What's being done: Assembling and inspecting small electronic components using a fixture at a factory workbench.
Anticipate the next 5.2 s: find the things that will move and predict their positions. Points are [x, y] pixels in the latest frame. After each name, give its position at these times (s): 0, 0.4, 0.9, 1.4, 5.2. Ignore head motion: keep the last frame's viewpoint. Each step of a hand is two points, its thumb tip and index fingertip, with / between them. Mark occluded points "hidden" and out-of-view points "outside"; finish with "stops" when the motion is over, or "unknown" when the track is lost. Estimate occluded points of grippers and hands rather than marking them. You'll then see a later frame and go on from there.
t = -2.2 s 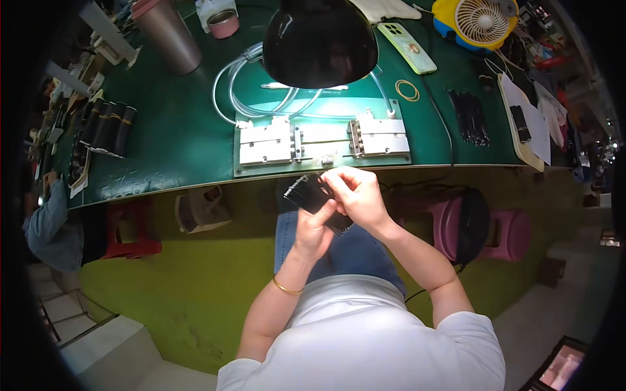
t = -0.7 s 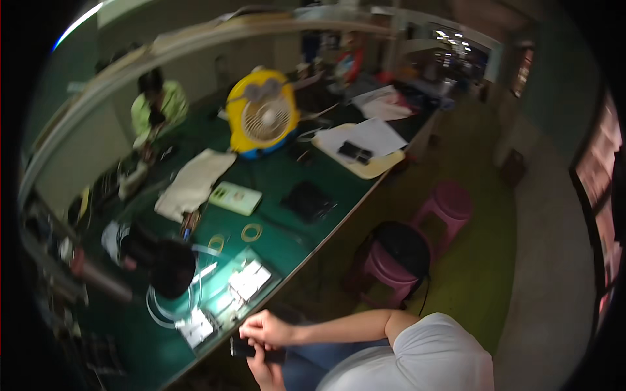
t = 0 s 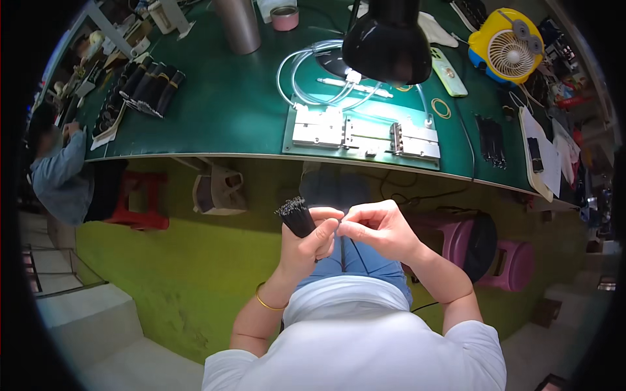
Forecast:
bunch of short black wires: [300, 223] [291, 230] [281, 233] [289, 221] [214, 103]
left hand: [330, 221]/[339, 216] [325, 234]/[329, 230] [321, 240]/[319, 235] [329, 235]/[330, 225] [238, 257]/[223, 244]
right hand: [344, 225]/[339, 232] [334, 238]/[331, 247] [332, 245]/[332, 252] [351, 223]/[349, 231] unknown

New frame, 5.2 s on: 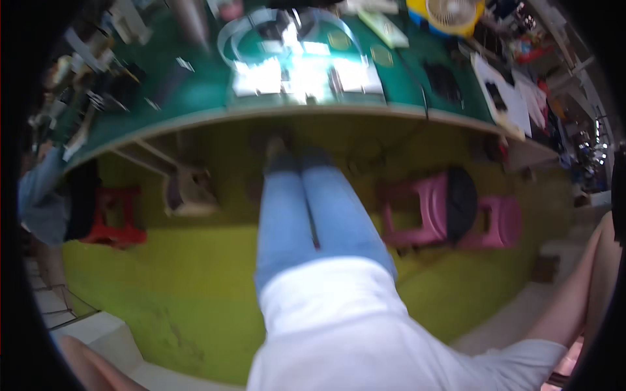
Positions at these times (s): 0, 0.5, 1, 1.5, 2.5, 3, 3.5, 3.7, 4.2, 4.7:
left hand: [183, 203]/[168, 190] [254, 273]/[244, 265] [202, 252]/[192, 245] [272, 187]/[264, 188] [288, 153]/[283, 158] [279, 158]/[281, 159] [263, 161]/[265, 170] [268, 166]/[267, 175] [277, 159]/[271, 167] [266, 151]/[269, 157]

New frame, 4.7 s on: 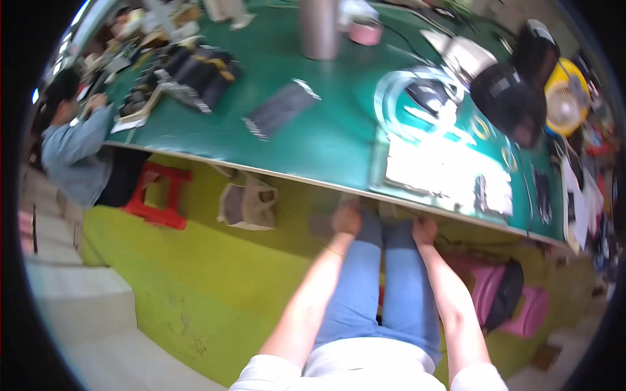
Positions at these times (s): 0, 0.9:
left hand: [355, 204]/[355, 209] [341, 278]/[331, 281]
right hand: [412, 215]/[417, 218] [417, 286]/[421, 284]

